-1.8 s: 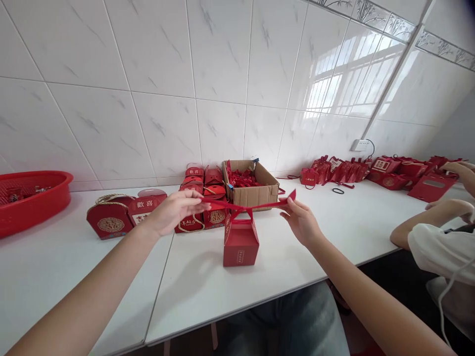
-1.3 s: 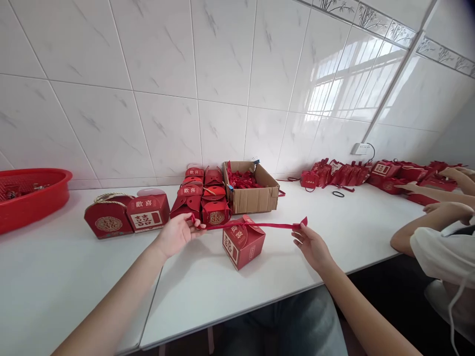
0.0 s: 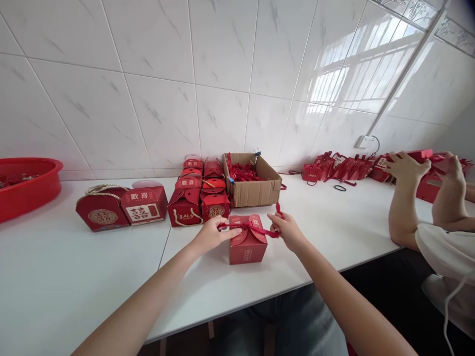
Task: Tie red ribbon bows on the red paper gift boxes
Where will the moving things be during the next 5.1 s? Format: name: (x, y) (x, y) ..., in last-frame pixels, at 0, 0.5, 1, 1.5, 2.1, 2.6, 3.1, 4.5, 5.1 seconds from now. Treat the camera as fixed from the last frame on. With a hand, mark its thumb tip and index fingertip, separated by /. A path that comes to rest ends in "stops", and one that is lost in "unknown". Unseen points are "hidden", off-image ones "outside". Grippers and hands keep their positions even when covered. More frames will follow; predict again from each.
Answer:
red satin ribbon: (251, 227) (250, 226) (249, 228) (245, 229) (246, 228) (246, 227) (246, 229) (251, 228) (264, 220)
left hand: (242, 230)/(229, 234) (232, 223)/(224, 234) (231, 225)/(222, 233) (239, 229)/(234, 227) (241, 229)/(236, 225) (235, 222)/(225, 234) (240, 230)/(236, 225) (237, 231)/(228, 224) (257, 215)/(255, 217)
right hand: (267, 213)/(279, 221) (283, 210)/(290, 225) (290, 213)/(296, 229) (255, 235)/(257, 211) (250, 235)/(250, 215) (261, 220)/(271, 235) (250, 232)/(260, 236) (279, 236)/(274, 235) (270, 223)/(266, 220)

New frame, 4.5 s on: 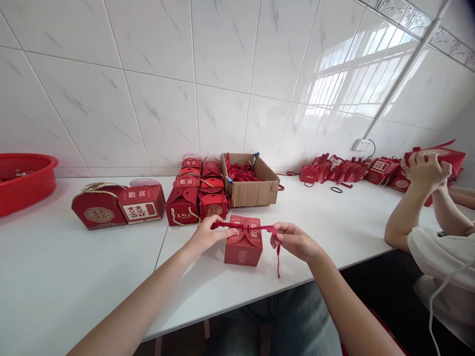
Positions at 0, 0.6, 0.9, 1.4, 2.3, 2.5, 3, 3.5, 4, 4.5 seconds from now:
red paper gift box: (243, 242) (246, 244) (246, 243) (247, 244) (247, 245) (247, 248) (246, 251) stops
red satin ribbon: (249, 227) (262, 220) (259, 219) (254, 223) (254, 226) (252, 226) (248, 224) (246, 227) stops
left hand: (235, 231)/(226, 223) (256, 214)/(254, 217) (254, 212)/(251, 213) (256, 209)/(250, 212) (239, 223)/(230, 229) (240, 223)/(233, 228) (257, 202)/(253, 205) (245, 228)/(239, 230) (247, 235)/(241, 229) (243, 230)/(241, 227)
right hand: (277, 236)/(272, 234) (269, 223)/(264, 220) (258, 223)/(252, 219) (252, 221)/(249, 224) (254, 227)/(252, 227) (253, 228)/(253, 231) (245, 226)/(252, 238) (247, 227)/(254, 221) (247, 228)/(246, 224) (246, 232)/(244, 230)

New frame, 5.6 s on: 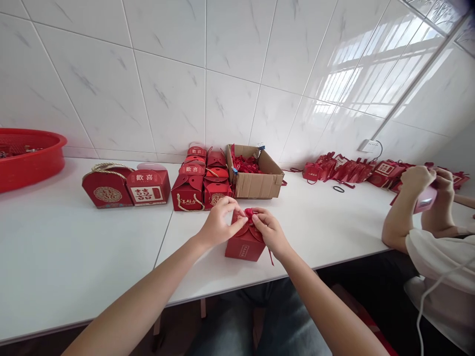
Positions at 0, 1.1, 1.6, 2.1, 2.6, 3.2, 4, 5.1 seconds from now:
red satin ribbon: (249, 217) (251, 234) (251, 234) (248, 234) (244, 236) (242, 232) (246, 227) (242, 231)
left hand: (247, 218)/(244, 218) (245, 223)/(248, 224) (243, 223)/(246, 223) (240, 222)/(247, 220) (238, 222)/(243, 224) (245, 216)/(244, 227) stops
right hand: (252, 214)/(246, 224) (255, 222)/(261, 226) (258, 220)/(254, 220) (261, 224)/(244, 223) (263, 228)/(243, 230) (261, 227)/(242, 231) (259, 225)/(251, 214) (261, 230)/(243, 231)

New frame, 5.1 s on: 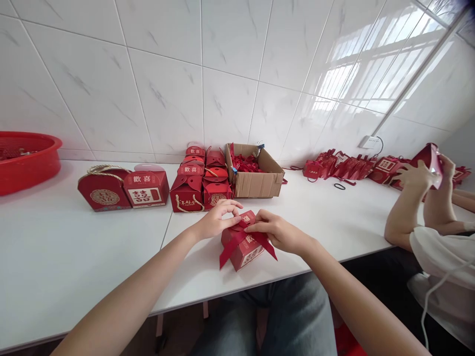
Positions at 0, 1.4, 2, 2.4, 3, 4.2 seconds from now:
left hand: (243, 217)/(238, 224) (240, 218)/(243, 223) (244, 222)/(249, 226) (243, 218)/(241, 225) (246, 219)/(237, 227) (251, 221)/(242, 226)
right hand: (262, 230)/(244, 232) (261, 225)/(255, 224) (261, 218)/(252, 221) (256, 220)/(253, 213) (256, 224)/(249, 219) (254, 220)/(257, 220)

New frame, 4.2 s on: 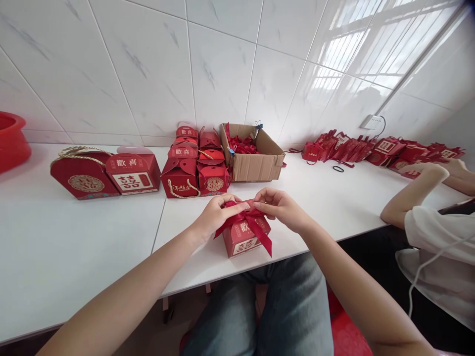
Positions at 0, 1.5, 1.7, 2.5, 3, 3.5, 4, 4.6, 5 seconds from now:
red satin ribbon: (246, 216) (254, 222) (252, 222) (242, 217) (242, 217) (244, 220) stops
left hand: (250, 206)/(241, 210) (254, 217)/(253, 218) (254, 219)/(253, 221) (242, 206)/(243, 211) (247, 202)/(246, 207) (241, 208)/(242, 213) (246, 207)/(244, 214) (240, 196)/(248, 209) (245, 202)/(239, 221)
right hand: (254, 204)/(257, 205) (261, 207)/(265, 204) (262, 208)/(267, 204) (252, 214)/(249, 214) (250, 220)/(247, 224) (253, 211)/(252, 210) (248, 216)/(252, 212) (265, 207)/(263, 212) (260, 220)/(268, 220)

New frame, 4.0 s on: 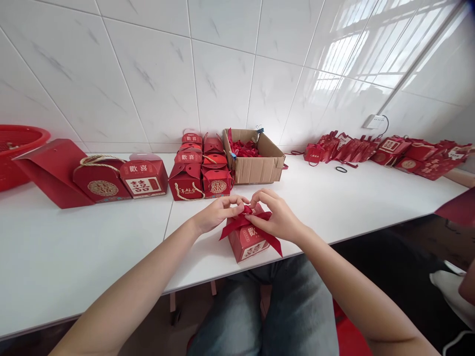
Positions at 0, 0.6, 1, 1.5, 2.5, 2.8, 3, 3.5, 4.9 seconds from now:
red paper gift box: (249, 236) (250, 235) (250, 236) (251, 236) (250, 235) (249, 234) (249, 233) (252, 234) (312, 158)
red satin ribbon: (247, 218) (248, 219) (249, 221) (252, 219) (250, 221) (249, 221) (249, 220) (252, 220) (315, 149)
left hand: (247, 207)/(245, 214) (241, 197)/(249, 209) (246, 202)/(241, 220) (251, 211)/(241, 219) (258, 215)/(242, 219) (256, 215)/(233, 215) (255, 216)/(230, 214) (256, 216)/(233, 216) (174, 177)/(151, 161)
right hand: (249, 215)/(253, 211) (265, 207)/(264, 212) (260, 219)/(268, 219) (253, 209)/(275, 218) (259, 206)/(272, 221) (258, 207)/(273, 220) (258, 207)/(272, 220) (277, 220)/(270, 199) unknown

